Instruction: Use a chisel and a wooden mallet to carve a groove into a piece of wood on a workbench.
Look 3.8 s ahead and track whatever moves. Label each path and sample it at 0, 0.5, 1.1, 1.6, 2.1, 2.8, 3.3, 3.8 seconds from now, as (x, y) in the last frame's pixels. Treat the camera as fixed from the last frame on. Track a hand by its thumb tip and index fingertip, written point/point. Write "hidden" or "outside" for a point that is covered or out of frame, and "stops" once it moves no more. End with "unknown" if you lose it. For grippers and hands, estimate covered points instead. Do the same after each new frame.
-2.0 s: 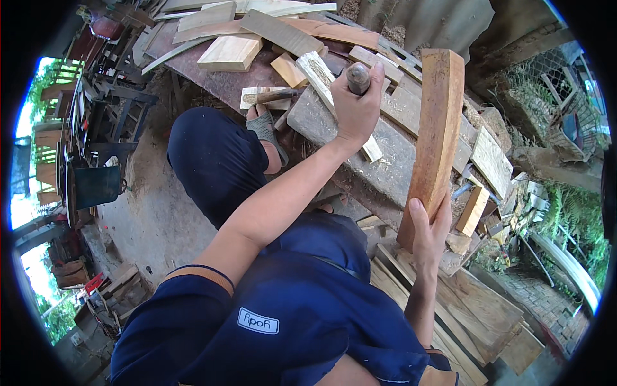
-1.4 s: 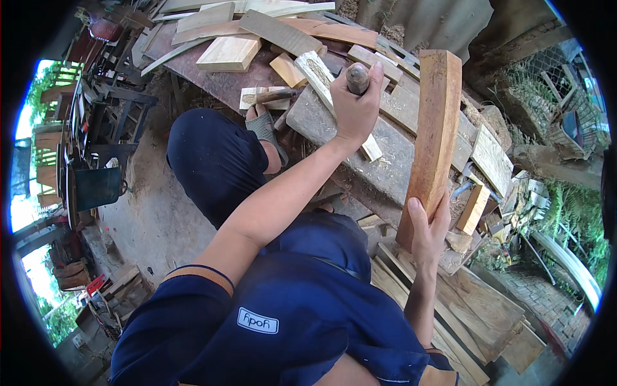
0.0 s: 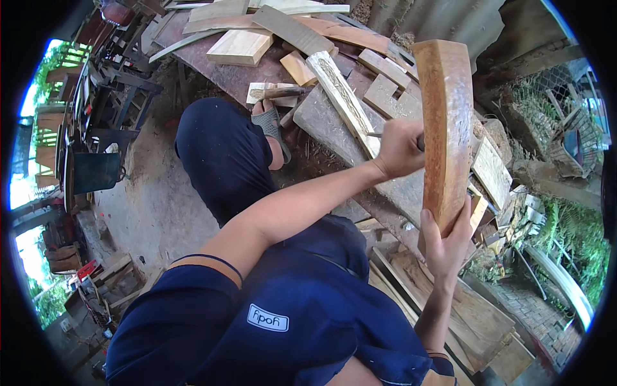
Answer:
long brown wooden mallet: (446, 135) (425, 149) (427, 155) (470, 151) (473, 121) (424, 143) (418, 136) (418, 112)
chisel with dark wooden handle: (400, 139) (360, 82) (375, 98) (387, 120) (394, 135) (332, 89) (352, 95) (379, 135)
left hand: (444, 147)/(423, 143) (388, 63)/(375, 81) (407, 89)/(392, 101) (416, 127)/(396, 132) (416, 139)/(413, 131) (343, 60)/(340, 89) (377, 75)/(367, 97) (411, 135)/(398, 131)
right hand: (426, 210)/(453, 191) (407, 213)/(430, 197) (406, 213)/(428, 200) (439, 204)/(452, 183) (428, 204)/(463, 172) (411, 203)/(435, 190) (408, 196)/(431, 182) (421, 204)/(449, 174)

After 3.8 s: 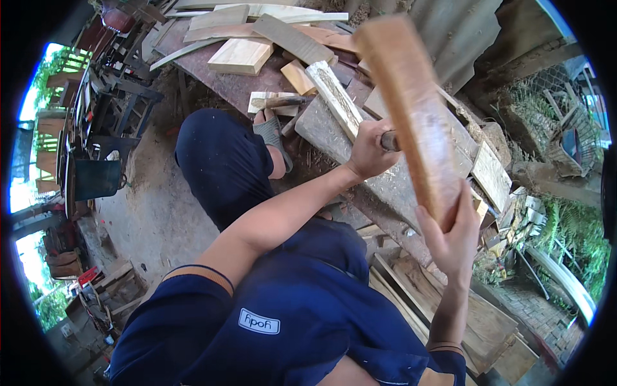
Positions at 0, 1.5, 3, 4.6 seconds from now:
long brown wooden mallet: (418, 121) (431, 145) (417, 140) (408, 105)
chisel with dark wooden handle: (381, 144) (342, 92) (317, 90) (328, 85)
left hand: (412, 143)/(399, 139) (365, 70)/(355, 90) (322, 51)/(322, 83) (341, 59)/(341, 71)
right hand: (423, 211)/(450, 181) (415, 198)/(432, 186) (408, 195)/(422, 177) (402, 169)/(426, 147)

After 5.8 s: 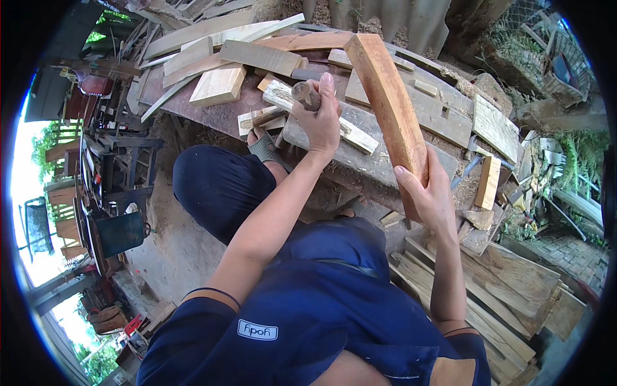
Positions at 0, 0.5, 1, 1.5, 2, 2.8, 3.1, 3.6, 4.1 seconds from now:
long brown wooden mallet: (392, 114) (323, 95) (349, 97) (400, 125) (419, 152) (468, 146) (459, 141) (460, 135) (460, 135)
chisel with dark wooden handle: (312, 103) (321, 111) (330, 118) (289, 121) (326, 131) (325, 164) (292, 159) (282, 128) (300, 134)
pale grooved wood strip: (326, 117) (326, 117) (326, 117) (326, 117) (319, 115) (361, 119) (356, 118) stops
left hand: (327, 76)/(330, 99) (366, 115)/(360, 118) (344, 95)/(343, 99) (250, 94)/(269, 109) (339, 140)/(354, 121) (333, 171)/(360, 158) (316, 164)/(327, 149) (272, 129)/(280, 120) (239, 100)/(241, 103)
right hand: (398, 169)/(416, 149) (389, 174)/(409, 117) (385, 175)/(406, 135) (401, 174)/(418, 163) (408, 189)/(426, 188) (460, 162)/(468, 160) (450, 181)/(460, 173) (428, 223)/(439, 217) (365, 223)/(378, 215)

